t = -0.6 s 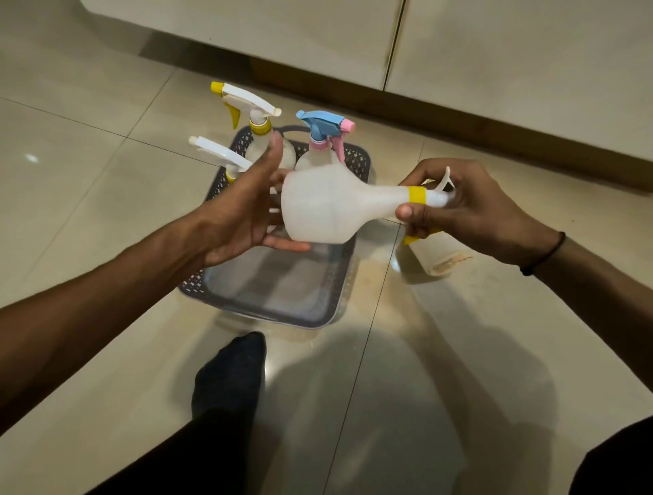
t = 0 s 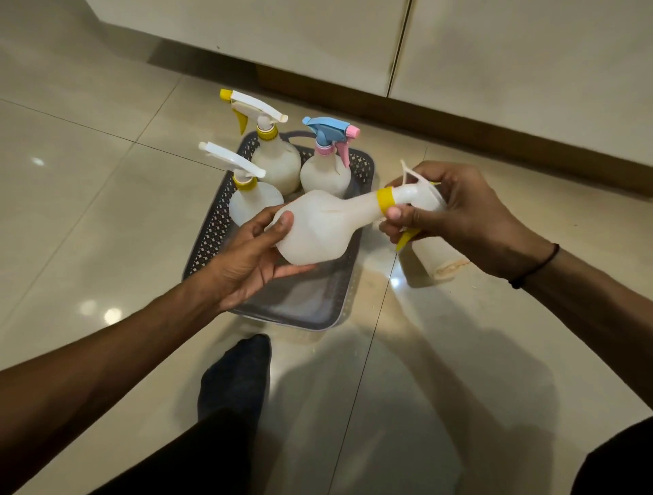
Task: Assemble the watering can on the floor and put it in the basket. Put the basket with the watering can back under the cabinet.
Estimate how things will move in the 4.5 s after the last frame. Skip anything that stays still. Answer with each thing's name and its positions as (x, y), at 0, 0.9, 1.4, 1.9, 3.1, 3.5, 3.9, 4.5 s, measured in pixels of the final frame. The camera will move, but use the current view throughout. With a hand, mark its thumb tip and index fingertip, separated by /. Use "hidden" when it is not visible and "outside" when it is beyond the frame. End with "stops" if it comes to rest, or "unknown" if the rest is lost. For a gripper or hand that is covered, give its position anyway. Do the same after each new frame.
white spray bottle with yellow trigger and blue nozzle: (329, 223) (312, 215) (316, 215) (316, 215) (316, 215) (320, 218) (350, 221) (498, 188)
white spray bottle with yellow collar and yellow nozzle: (439, 255) (439, 255) (439, 255) (422, 233) (264, 252) (275, 253) (295, 254) (403, 215)
gray perforated plastic basket: (286, 240) (286, 240) (286, 240) (286, 240) (286, 240) (283, 240) (308, 245) (420, 218)
left hand: (294, 219)/(303, 211) (305, 240)/(309, 247) (316, 247)/(320, 256) (303, 249)/(309, 260) (207, 223)/(199, 221) (213, 238)/(218, 229) (229, 232)/(243, 218) (321, 165)/(335, 159)
right hand: (393, 212)/(394, 198) (303, 198)/(319, 157) (409, 211)/(447, 194) (413, 216)/(437, 220) (277, 276)/(298, 235) (327, 264)/(351, 252) (364, 276)/(374, 250) (508, 281)/(520, 246)

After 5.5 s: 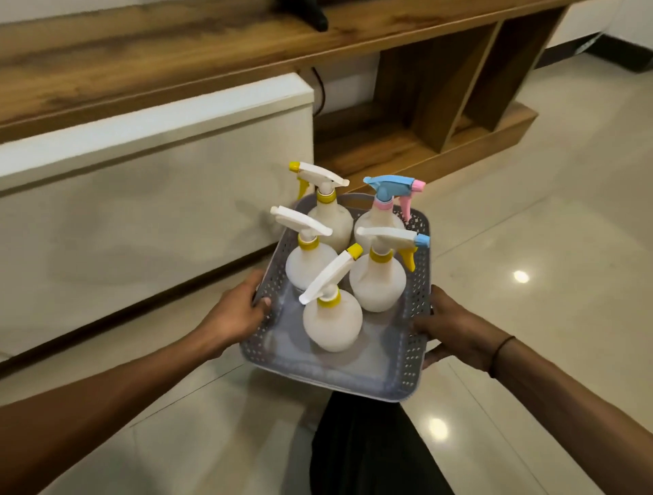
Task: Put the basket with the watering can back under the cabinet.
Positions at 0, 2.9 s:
white spray bottle with yellow trigger and blue nozzle: (379, 275) (370, 145)
white spray bottle with yellow collar and yellow nozzle: (332, 312) (334, 143)
gray perforated plastic basket: (342, 304) (362, 161)
left hand: (270, 295)/(277, 267) (350, 204)/(357, 200)
right hand: (406, 326)/(405, 298) (373, 155)/(374, 172)

